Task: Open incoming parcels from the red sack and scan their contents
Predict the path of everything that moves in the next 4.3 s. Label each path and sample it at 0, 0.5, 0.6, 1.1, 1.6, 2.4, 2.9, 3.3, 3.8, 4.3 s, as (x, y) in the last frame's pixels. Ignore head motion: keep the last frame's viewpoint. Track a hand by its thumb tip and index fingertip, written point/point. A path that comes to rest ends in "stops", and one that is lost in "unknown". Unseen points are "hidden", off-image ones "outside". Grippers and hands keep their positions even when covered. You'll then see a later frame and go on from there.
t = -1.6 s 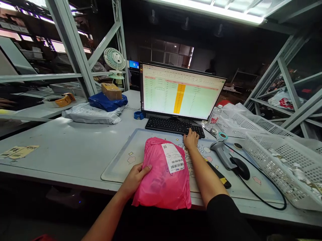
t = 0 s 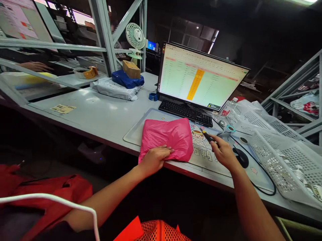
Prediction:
pink plastic mailer parcel: (167, 139) (166, 141) (167, 140) (166, 142) (167, 141) (167, 143) (172, 140) (166, 144) (171, 150) (169, 155)
black and yellow utility knife: (209, 138) (174, 140) (187, 141) (217, 153) (221, 158) stops
cream packaged garment: hidden hidden hidden hidden hidden (170, 132) (170, 132) (170, 132) (170, 132) (170, 145)
left hand: (162, 156)/(174, 155) (161, 160)/(165, 164) (161, 159)/(166, 164) (168, 135)/(170, 132) (168, 127)/(165, 130) (168, 120)/(166, 124) (170, 120)/(167, 123) (163, 113)/(159, 115) (172, 123)/(167, 121) (172, 142)/(171, 137)
right hand: (209, 142)/(204, 136) (174, 140)/(172, 142) (187, 142)/(183, 142) (215, 153)/(215, 147) (163, 144)/(165, 133) (166, 143)/(166, 139) (171, 146)/(175, 137) (171, 169)/(176, 175) (185, 167)/(181, 164) (195, 158)/(192, 151)

